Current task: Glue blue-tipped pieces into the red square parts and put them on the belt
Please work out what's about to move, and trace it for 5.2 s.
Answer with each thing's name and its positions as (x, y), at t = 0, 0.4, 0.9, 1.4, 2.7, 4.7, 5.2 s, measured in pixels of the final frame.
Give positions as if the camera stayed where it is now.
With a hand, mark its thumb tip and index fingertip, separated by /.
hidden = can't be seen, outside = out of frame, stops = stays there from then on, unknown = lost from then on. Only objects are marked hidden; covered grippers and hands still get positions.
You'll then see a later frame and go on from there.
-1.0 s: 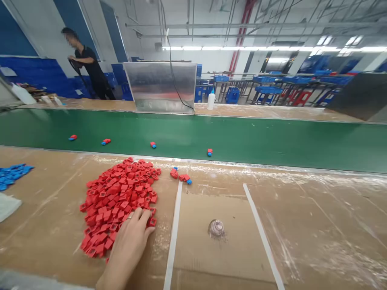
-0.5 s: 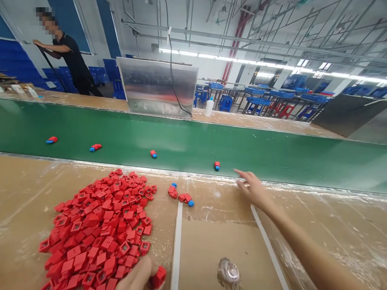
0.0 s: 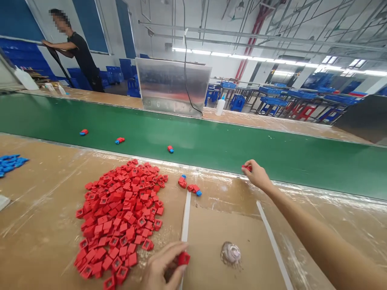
red square part: (183, 259) (221, 289) outside outside outside hidden hidden
red piece with blue tip: (247, 168) (275, 256) (258, 268) (255, 276) outside hidden hidden
left hand: (186, 267)/(193, 248) outside/(225, 277) outside/(221, 288) outside/(222, 288) outside/(224, 288) (157, 225)/(161, 218) (156, 225)/(163, 224)
right hand: (241, 167)/(242, 165) (270, 250)/(257, 233) (261, 258)/(250, 244) (254, 264)/(247, 255) outside/(228, 286) unknown

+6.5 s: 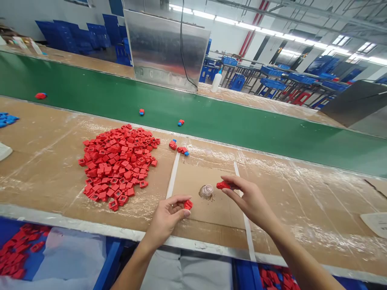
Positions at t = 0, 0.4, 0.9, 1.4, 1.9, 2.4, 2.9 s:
red square part: (188, 205) (185, 204) (185, 203) (187, 208) (188, 209) (187, 214) (189, 215)
red piece with blue tip: (224, 185) (215, 189) (213, 189) (203, 199) (194, 206) (190, 213) (195, 215)
left hand: (191, 211)/(191, 200) (189, 211)/(186, 199) (188, 210)/(186, 199) (190, 214)/(190, 202) (191, 215)/(192, 203) (191, 217)/(197, 208) (193, 219)/(199, 211)
right hand: (224, 187)/(220, 180) (217, 190)/(212, 186) (216, 189)/(212, 186) (212, 204)/(208, 193) (200, 210)/(195, 201) (198, 214)/(191, 215) (200, 219)/(193, 214)

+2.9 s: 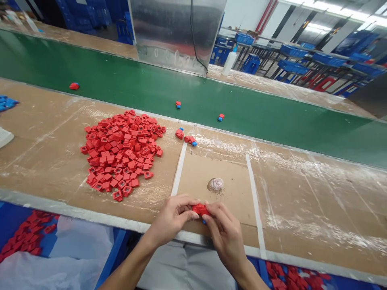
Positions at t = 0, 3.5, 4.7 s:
red piece with blue tip: (221, 118) hidden (233, 183)
red piece with blue tip: (178, 105) (232, 137) (242, 145)
red square part: hidden (185, 191) (196, 201)
left hand: (200, 213)/(208, 206) (190, 198)/(185, 189) (197, 206)/(196, 195)
right hand: (209, 215)/(201, 209) (232, 141)/(226, 136) (231, 183)/(225, 178)

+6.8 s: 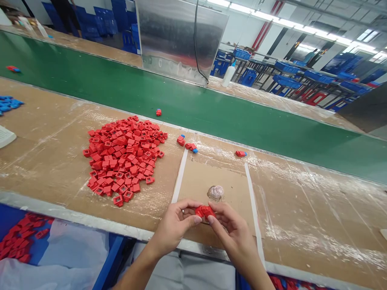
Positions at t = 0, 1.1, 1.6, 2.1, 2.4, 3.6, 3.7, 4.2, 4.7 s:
red piece with blue tip: (241, 154) (241, 154) (241, 154) (241, 154) (237, 150) (245, 190) (241, 188) (230, 190) (226, 191)
red square part: hidden hidden (147, 181) (163, 191) (177, 195) (177, 204) (179, 209) (181, 215) (186, 210)
left hand: (204, 218)/(206, 208) (205, 221)/(209, 216) (147, 182)/(149, 178) (166, 191)/(165, 194) (183, 200)/(183, 193) (176, 204)/(182, 203) (175, 209)/(183, 205) (179, 220)/(187, 212) (188, 216)/(192, 212)

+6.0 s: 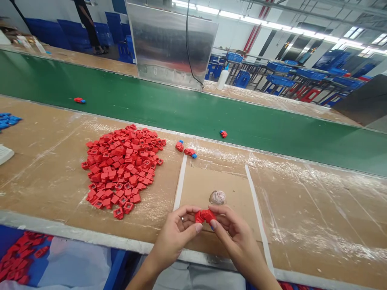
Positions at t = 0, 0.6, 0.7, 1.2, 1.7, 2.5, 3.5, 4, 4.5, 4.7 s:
red piece with blue tip: (209, 216) (206, 224) (206, 224) (211, 219) (208, 226) hidden hidden hidden hidden hidden
red square part: (200, 217) (199, 222) (199, 224) (202, 217) (201, 225) hidden hidden hidden hidden hidden
red piece with blue tip: (224, 134) (224, 134) (224, 134) (224, 134) (224, 134) (224, 134) (269, 114) (289, 158) (317, 206) (303, 207)
red square part: hidden hidden hidden hidden hidden hidden hidden (181, 192) (193, 203) (198, 208)
left hand: (203, 224)/(203, 212) (203, 229)/(206, 224) (202, 229)/(206, 226) (205, 222)/(204, 206) (205, 230)/(210, 233) (166, 185)/(169, 182) unknown
right hand: (213, 220)/(208, 212) (210, 228)/(202, 227) (210, 229)/(202, 228) (216, 223)/(210, 215) (216, 233)/(207, 229) unknown

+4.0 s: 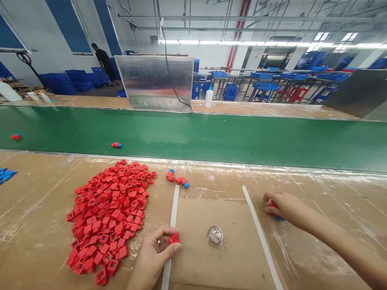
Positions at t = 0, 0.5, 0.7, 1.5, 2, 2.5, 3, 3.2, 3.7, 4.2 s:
red piece with blue tip: (274, 208) outside outside (216, 267) (211, 270) (209, 269) (213, 261) (207, 275) (199, 280) (199, 288)
red square part: (175, 239) (187, 257) (193, 263) (190, 273) (189, 272) (191, 274) (194, 276) (194, 276) (194, 277) (195, 282)
left hand: (180, 243)/(178, 236) (188, 265)/(187, 247) (197, 274)/(196, 256) (193, 283)/(192, 267) (191, 284)/(190, 264) (195, 286)/(194, 266) (197, 287)/(197, 267) (197, 288)/(198, 268) (199, 288)/(201, 267) outside/(204, 270)
right hand: (269, 205)/(267, 204) (279, 228)/(273, 224) (270, 233)/(262, 225) (228, 241)/(220, 235) (225, 244)/(220, 239) (226, 241)/(219, 237) (226, 242)/(219, 232) (216, 273)/(208, 258) (206, 279)/(201, 261) (206, 288)/(198, 275)

